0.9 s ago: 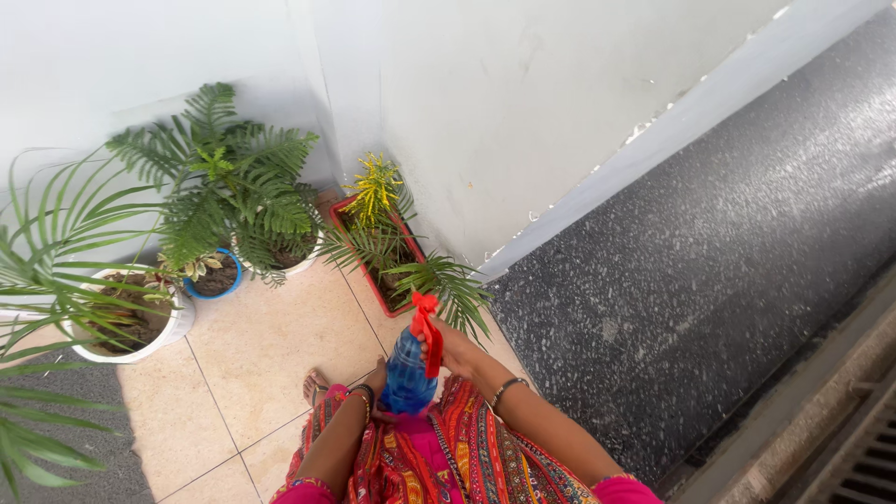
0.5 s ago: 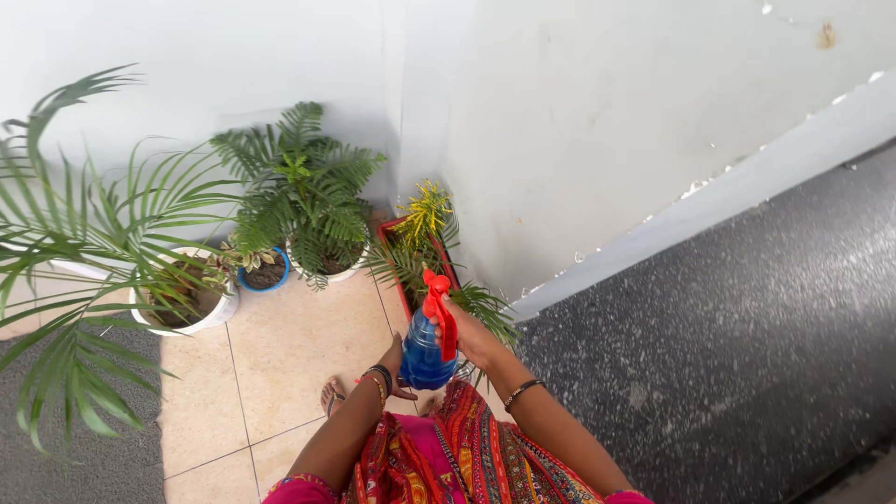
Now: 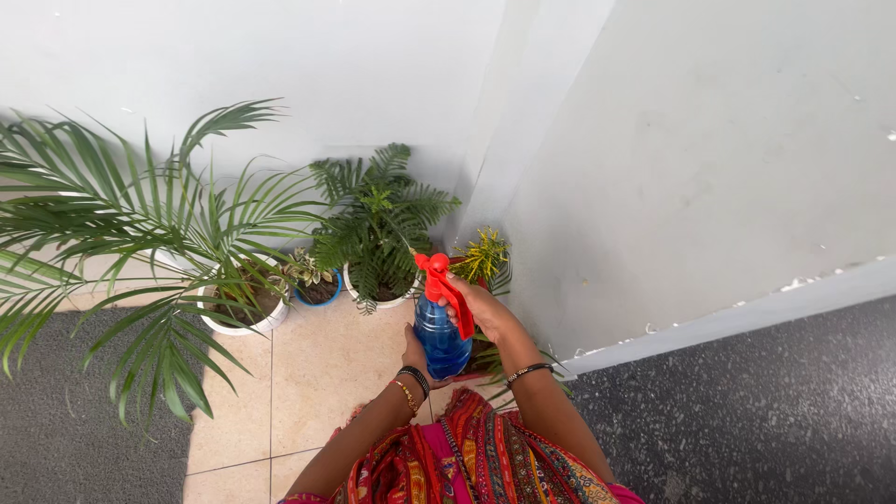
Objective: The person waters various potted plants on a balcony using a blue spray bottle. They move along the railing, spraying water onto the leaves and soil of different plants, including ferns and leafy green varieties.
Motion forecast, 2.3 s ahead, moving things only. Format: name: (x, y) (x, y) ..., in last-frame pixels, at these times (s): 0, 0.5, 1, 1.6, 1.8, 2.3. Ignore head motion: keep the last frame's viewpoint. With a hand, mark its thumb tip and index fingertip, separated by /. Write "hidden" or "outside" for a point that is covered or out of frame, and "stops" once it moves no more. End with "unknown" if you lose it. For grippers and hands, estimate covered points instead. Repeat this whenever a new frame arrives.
blue spray bottle with red trigger: (441, 326) (338, 289) (269, 258) (228, 245) (217, 239) (209, 248)
left hand: (403, 321)/(433, 342) (302, 291)/(314, 314) (251, 266)/(254, 286) (205, 249)/(213, 276) (191, 242)/(200, 270) (182, 257)/(202, 281)
right hand: (451, 273)/(444, 304) (347, 240)/(339, 270) (272, 209)/(263, 236) (223, 196)/(212, 222) (212, 190)/(202, 214) (189, 197)/(187, 225)

